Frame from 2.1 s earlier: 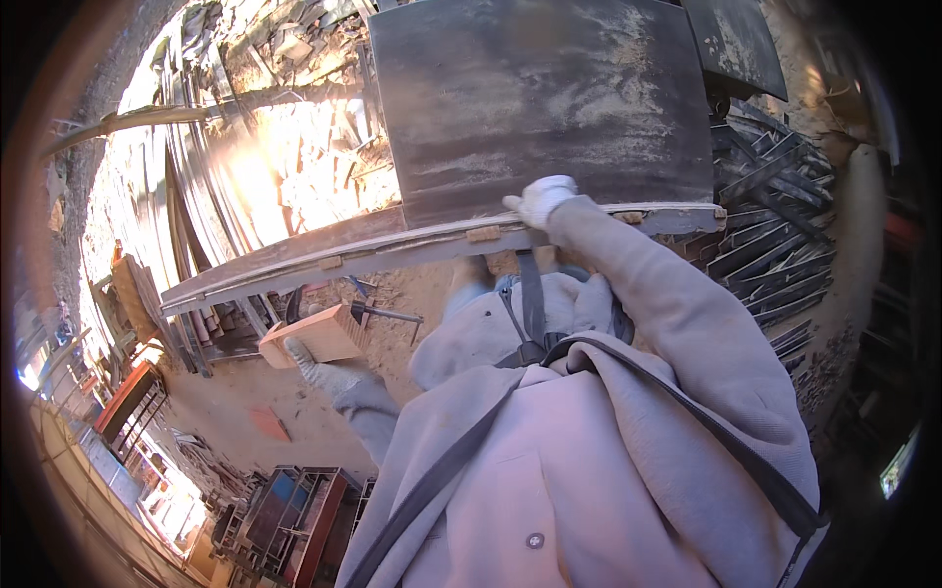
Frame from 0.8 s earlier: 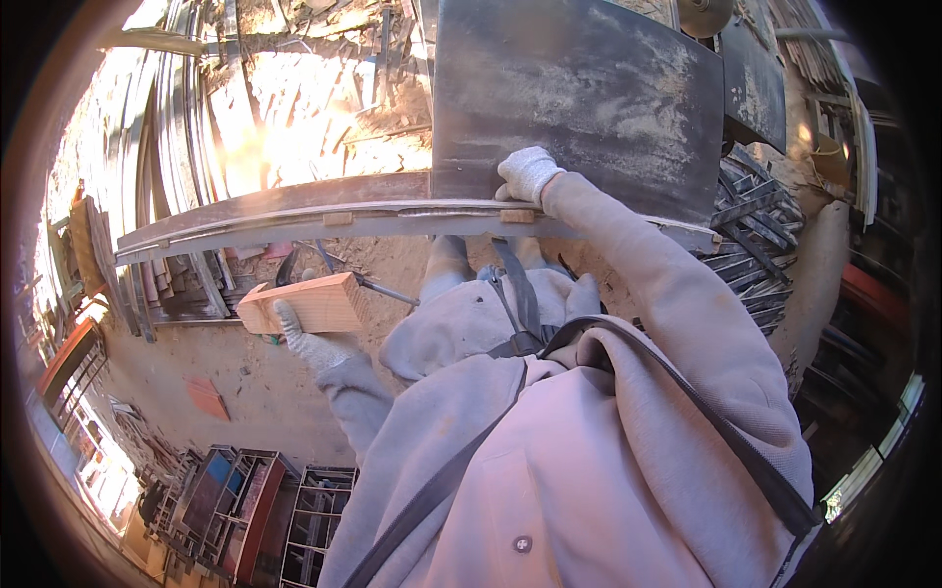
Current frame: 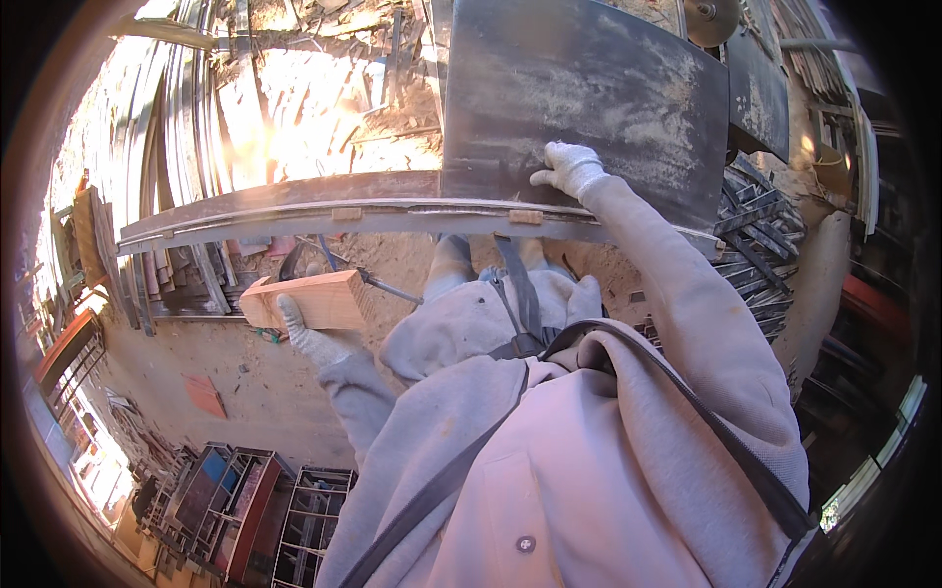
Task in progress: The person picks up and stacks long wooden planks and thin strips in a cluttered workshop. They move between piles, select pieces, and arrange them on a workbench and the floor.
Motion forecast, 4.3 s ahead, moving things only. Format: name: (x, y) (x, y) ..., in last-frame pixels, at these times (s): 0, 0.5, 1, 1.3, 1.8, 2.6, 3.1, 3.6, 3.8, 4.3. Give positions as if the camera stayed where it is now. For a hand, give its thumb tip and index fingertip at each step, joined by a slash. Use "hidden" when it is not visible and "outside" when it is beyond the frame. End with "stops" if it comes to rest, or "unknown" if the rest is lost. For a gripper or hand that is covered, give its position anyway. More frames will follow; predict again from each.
notched wooden block: hidden hidden hidden hidden hidden (364, 268) (469, 196) (489, 187) (493, 187) (499, 187)
metal C-clamp: hidden hidden hidden hidden hidden (405, 233) (512, 232) (583, 259) (580, 211) (555, 191)
right hand: (528, 181)/(546, 165) (506, 192)/(517, 167) (569, 140)/(584, 149) (405, 175)/(400, 172) (589, 151)/(573, 165) (411, 162)/(405, 167) (505, 254)/(508, 250) (566, 272)/(563, 270) (565, 233)/(576, 229) (560, 205)/(577, 201)

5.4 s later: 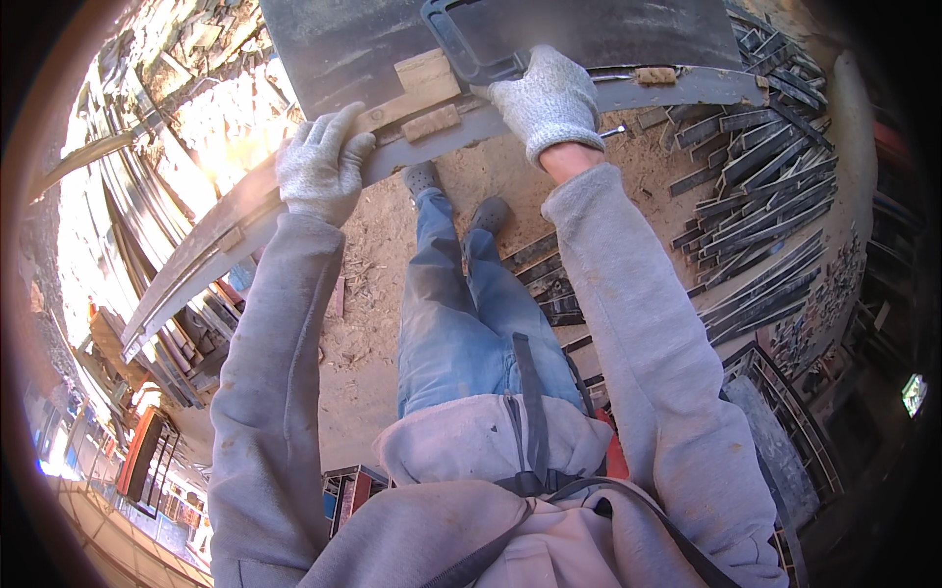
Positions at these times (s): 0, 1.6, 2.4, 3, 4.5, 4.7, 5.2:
metal C-clamp: (480, 62) (371, 174) (374, 183) (373, 191) (357, 177) stops
left hand: (370, 135)/(359, 106) (341, 130)/(328, 92) (353, 129)/(340, 97) (352, 128)/(352, 112) (326, 150)/(315, 129) stops
right hand: (502, 82)/(525, 73) (373, 215)/(381, 206) (394, 232)/(407, 213) (420, 231)/(398, 246) (392, 261)/(412, 236) stops

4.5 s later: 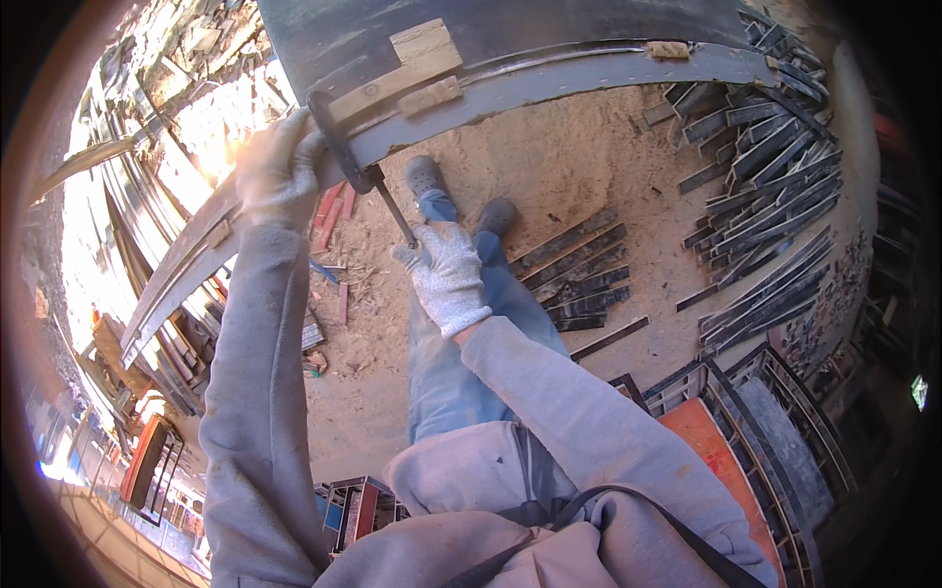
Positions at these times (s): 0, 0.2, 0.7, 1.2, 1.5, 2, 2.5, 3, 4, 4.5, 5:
notched wooden block: (393, 78) (394, 80) (393, 80) (393, 78) (384, 88) (397, 83) (393, 73) (577, 235) (624, 322) (476, 117) (504, 172)
metal C-clamp: (355, 165) (353, 165) (359, 168) (378, 166) (379, 176) (390, 174) (353, 151) (330, 122) (329, 119) (333, 136) (326, 123)
left hand: (321, 131)/(310, 109) (319, 133)/(307, 108) (320, 134)/(310, 110) (332, 134)/(320, 104) (351, 161)/(319, 106) (364, 196)/(331, 105) (352, 175)/(313, 97) (348, 157)/(311, 86) (345, 154)/(306, 83) (353, 164)/(310, 92) (346, 161)/(307, 88)
right hand: (392, 253)/(414, 228) (393, 254)/(416, 229) (391, 254)/(411, 229) (421, 223)/(408, 250) (392, 267)/(418, 228) (411, 228)/(433, 218) (415, 191)/(381, 199) (366, 191)/(383, 190) (408, 156)/(381, 175) (366, 191)/(386, 189) (399, 183)/(368, 190)

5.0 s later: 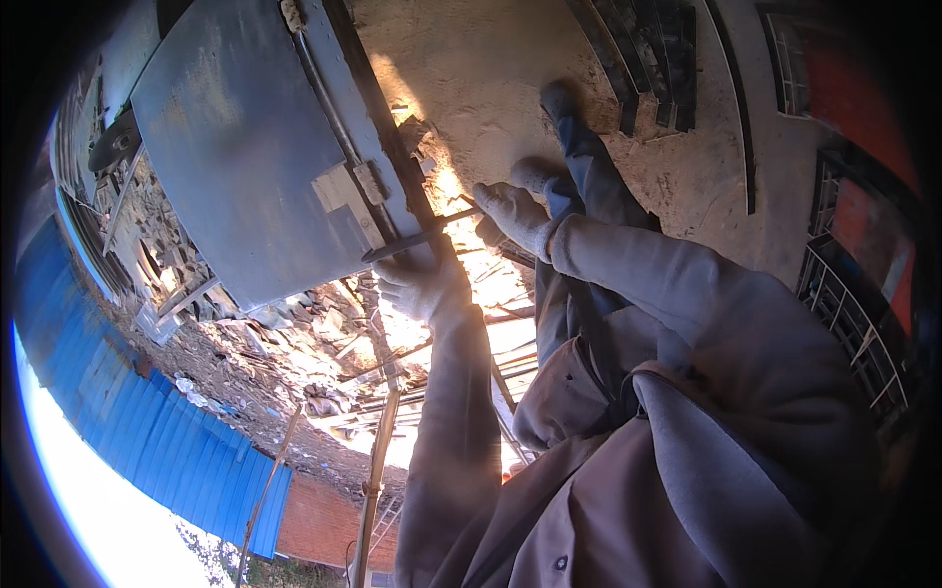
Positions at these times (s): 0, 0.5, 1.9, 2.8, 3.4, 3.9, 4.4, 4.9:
notched wooden block: (353, 209) (353, 214) (809, 130) hidden hidden hidden hidden hidden
metal C-clamp: (418, 237) (410, 234) (350, 155) stops
bundle of dark plywood strips: hidden hidden hidden (578, 24) (594, 47) (583, 48) (588, 47) (590, 48)
dark plywood strip: (609, 30) (609, 30) (609, 30) (609, 30) (606, 23) (587, 43) (587, 45) hidden
dusty dark plywood strip: hidden hidden hidden (634, 37) (634, 37) (634, 37) (604, 44) (592, 45)
left hand: (440, 233)/(370, 261) (436, 229)/(371, 259) (440, 253)/(389, 280) (612, 75)/(582, 70) (607, 69)/(608, 58) (587, 62)/(600, 60) (600, 67)/(605, 69) (606, 76)/(608, 73)
right hand: (470, 191)/(473, 216) (458, 215)/(472, 215) (885, 351)/(838, 352) (598, 100)/(605, 83) (626, 77)/(634, 69) (615, 84)/(619, 76) (606, 84)/(616, 75) (652, 72)/(652, 75)

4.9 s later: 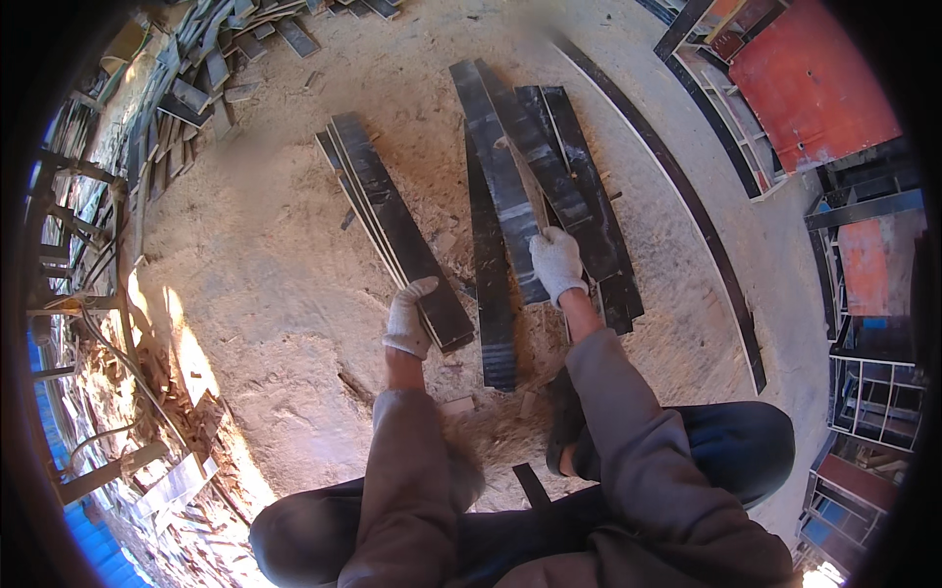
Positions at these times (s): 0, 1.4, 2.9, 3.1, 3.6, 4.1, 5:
bundle of dark plywood strips: (391, 235) (401, 231) (417, 228) (406, 224) (414, 224) (418, 225) (408, 218)
dark plywood strip: (514, 188) (408, 227) hidden hidden hidden hidden hidden
dark plywood strip: (536, 144) (536, 144) (534, 176) (489, 190) (429, 220) hidden hidden
left hand: (433, 281)/(442, 272) (448, 281)/(449, 279) (458, 282)/(448, 268) (452, 281)/(435, 261) (446, 271)/(438, 258) (434, 254)/(445, 248) (395, 254)/(433, 241)
right hand: (532, 236)/(537, 244) (475, 300)/(518, 270) (538, 255)/(552, 217) (492, 267)/(501, 234) (451, 287)/(458, 237) (452, 275)/(456, 230) (429, 294)/(446, 234)

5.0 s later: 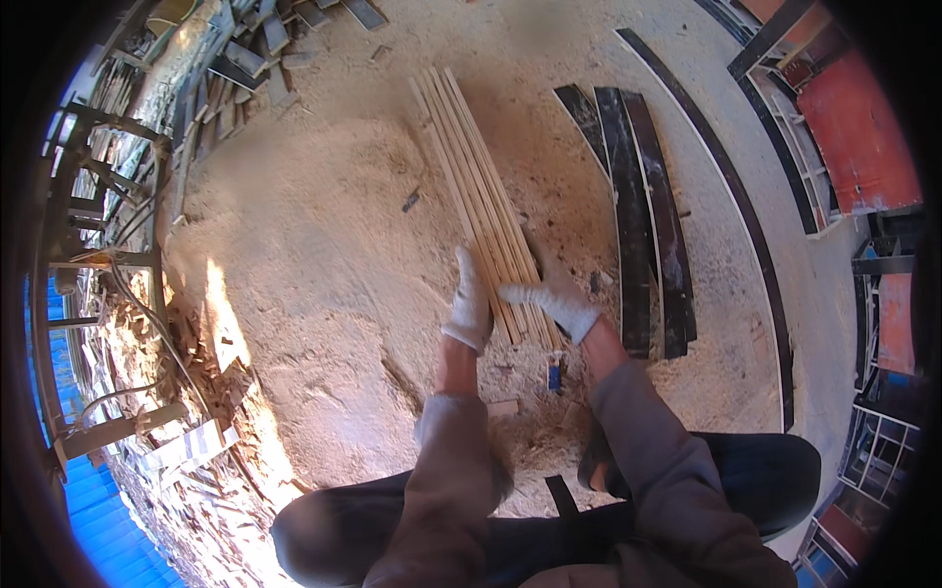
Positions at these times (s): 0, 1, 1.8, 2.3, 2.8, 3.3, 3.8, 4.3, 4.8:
bundle of dark plywood strips: (481, 209) (477, 232) (484, 238) (484, 237) (487, 236) (483, 233) (420, 276) hidden hidden
dark plywood strip: (665, 213) (665, 213) (664, 208) (664, 205) (663, 200) (617, 183) hidden hidden hidden
left hand: (464, 244)/(503, 236) (455, 257)/(498, 239) (442, 259)/(501, 242) (445, 257)/(501, 245) (450, 258)/(498, 245) (451, 257)/(499, 242) (458, 496)/(524, 399) unknown
right hand: (497, 292)/(517, 230) (499, 320)/(524, 265) (622, 272)/(678, 235) (648, 274)/(692, 228) (648, 265)/(685, 246) (627, 267)/(682, 227) (406, 280)/(428, 279) unknown

